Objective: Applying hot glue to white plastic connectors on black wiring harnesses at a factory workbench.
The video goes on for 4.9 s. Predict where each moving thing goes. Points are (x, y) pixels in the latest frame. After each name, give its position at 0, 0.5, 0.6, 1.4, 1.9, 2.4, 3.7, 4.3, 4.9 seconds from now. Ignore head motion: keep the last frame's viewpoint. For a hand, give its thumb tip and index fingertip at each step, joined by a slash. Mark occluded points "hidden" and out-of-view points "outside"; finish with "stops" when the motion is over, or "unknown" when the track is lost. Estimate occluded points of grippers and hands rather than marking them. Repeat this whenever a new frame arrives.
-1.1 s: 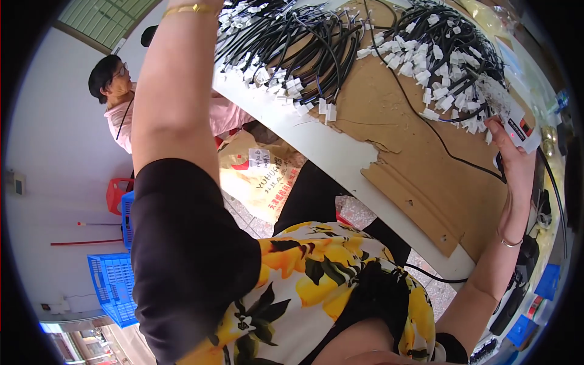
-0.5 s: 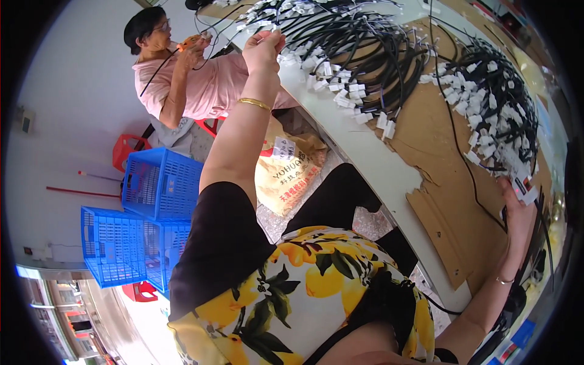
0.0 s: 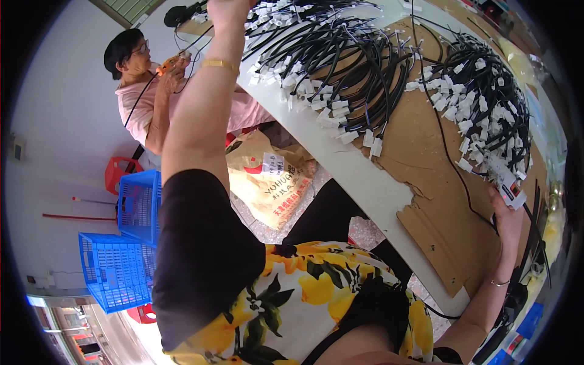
white hot glue gun: (506, 185) (507, 183) (506, 183) (501, 173) (502, 175) (503, 178) (504, 176) (532, 176) (533, 177)
black wiring harness with white connector: hidden hidden hidden (381, 101) (399, 104) (417, 107) (405, 112) hidden hidden
left hand: outside outside outside (345, 148)/(335, 142) (366, 140)/(357, 132) (377, 147)/(366, 136) (341, 148)/(336, 146) (476, 93)/(465, 86) (481, 81)/(467, 73)

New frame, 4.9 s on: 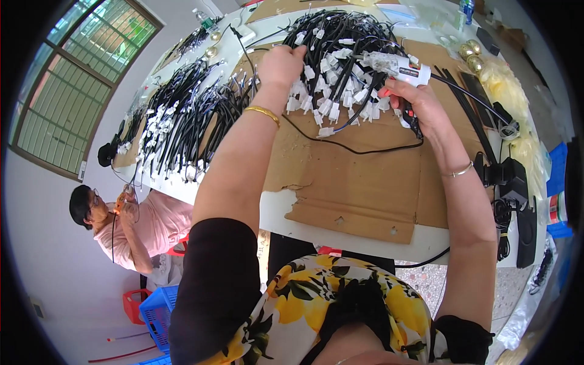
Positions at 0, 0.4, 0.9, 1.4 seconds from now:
black wiring harness with white connector: hidden hidden (307, 28) (336, 19)
left hand: (304, 52)/(293, 58) (298, 37)/(296, 34) (304, 31)/(294, 33) (333, 19)/(321, 26)

